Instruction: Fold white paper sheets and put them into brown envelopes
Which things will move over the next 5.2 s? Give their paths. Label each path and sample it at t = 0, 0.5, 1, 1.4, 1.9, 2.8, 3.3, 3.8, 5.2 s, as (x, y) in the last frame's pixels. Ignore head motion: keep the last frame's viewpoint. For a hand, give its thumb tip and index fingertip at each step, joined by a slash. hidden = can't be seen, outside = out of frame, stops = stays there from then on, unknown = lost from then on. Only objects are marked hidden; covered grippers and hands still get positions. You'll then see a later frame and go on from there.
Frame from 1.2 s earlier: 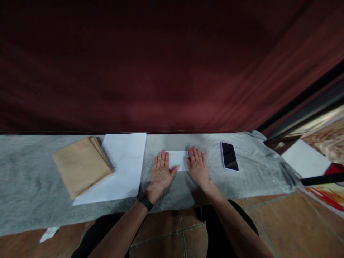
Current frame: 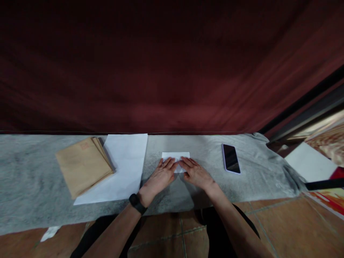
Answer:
folded white paper: (176, 162) (179, 162) (178, 166) (176, 167) (175, 167) (178, 167) (176, 152) (178, 169) (179, 167)
left hand: (172, 174)/(179, 165) (168, 156)/(167, 161) (165, 158)/(164, 159) (164, 160)/(161, 155) (177, 171)/(170, 158) (173, 171)/(167, 158) (162, 160)/(165, 160) (168, 176)/(174, 168) (173, 173)/(171, 161)
right hand: (186, 174)/(178, 163) (191, 156)/(188, 158) (189, 157)/(187, 154) (171, 172)/(171, 160) (178, 169)/(178, 159) (186, 159)/(182, 154) (191, 158)/(187, 159) (186, 174)/(180, 166) (179, 174)/(176, 163)

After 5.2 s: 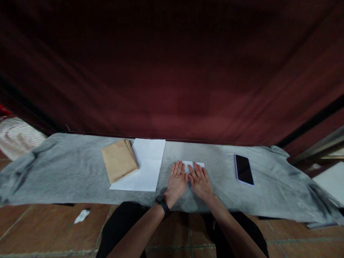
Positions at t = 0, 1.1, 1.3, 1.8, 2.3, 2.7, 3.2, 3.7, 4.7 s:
left hand: (187, 175)/(185, 165) (190, 175)/(184, 163) (190, 174)/(185, 163) (194, 177)/(193, 167) (186, 175)/(182, 164) (184, 178)/(182, 167) (190, 192)/(186, 177) (188, 175)/(188, 168) unknown
right hand: (191, 177)/(189, 167) (203, 171)/(202, 171) (203, 170)/(201, 169) (199, 169)/(198, 163) (191, 175)/(194, 165) (192, 176)/(194, 165) (193, 176)/(194, 165) (194, 174)/(193, 164) (186, 176)/(187, 166)

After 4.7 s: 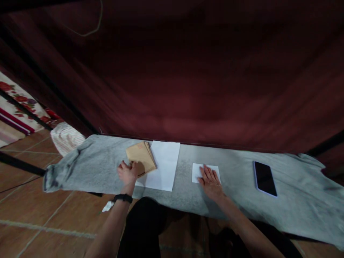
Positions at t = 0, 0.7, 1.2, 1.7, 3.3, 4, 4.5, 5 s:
folded white paper: (206, 173) (207, 174) (206, 174) (206, 174) (213, 171) stops
brown envelope: (140, 159) (140, 159) (140, 159) (140, 159) (134, 156) (180, 162) (188, 166) (192, 168)
right hand: (200, 179)/(201, 169) (202, 178)/(202, 168) (209, 177)/(211, 168) (202, 181)/(202, 170) (204, 178)/(203, 169) (199, 168)/(198, 168) (202, 169)/(199, 169) (206, 172)/(202, 170)

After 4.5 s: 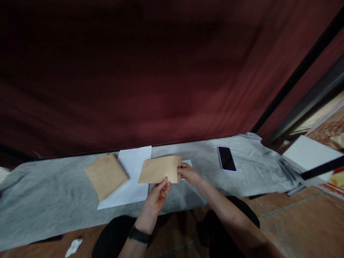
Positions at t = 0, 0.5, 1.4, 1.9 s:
brown envelope: (160, 170) (164, 170) (162, 174) (164, 176)
left hand: (164, 176)/(163, 177) (170, 183)/(166, 160) (167, 185)/(168, 164) (169, 187)/(169, 166)
right hand: (172, 169)/(171, 169) (176, 170)/(173, 169) (178, 171)/(174, 169) unknown

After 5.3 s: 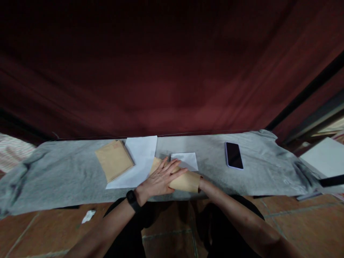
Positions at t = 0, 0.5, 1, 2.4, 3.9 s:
folded white paper: (184, 162) (184, 162) (184, 162) (185, 153) (187, 157)
brown envelope: (174, 177) (170, 179) (168, 171) (155, 168) (167, 164)
left hand: (174, 190)/(186, 170) (164, 188)/(173, 168) (166, 178)/(173, 161) (158, 177)/(153, 155) (170, 173)/(164, 152)

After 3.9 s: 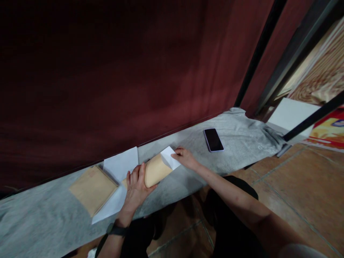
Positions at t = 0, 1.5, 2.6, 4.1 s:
folded white paper: (168, 160) (177, 153) hidden hidden
brown envelope: (150, 174) (158, 153) (156, 162) (156, 164)
left hand: (156, 182)/(143, 163) (157, 169)/(140, 157) (154, 177)/(151, 174) (158, 186)/(162, 180)
right hand: (172, 156)/(175, 162) (173, 157)/(174, 155) (167, 173)/(161, 166) (168, 179)/(165, 177)

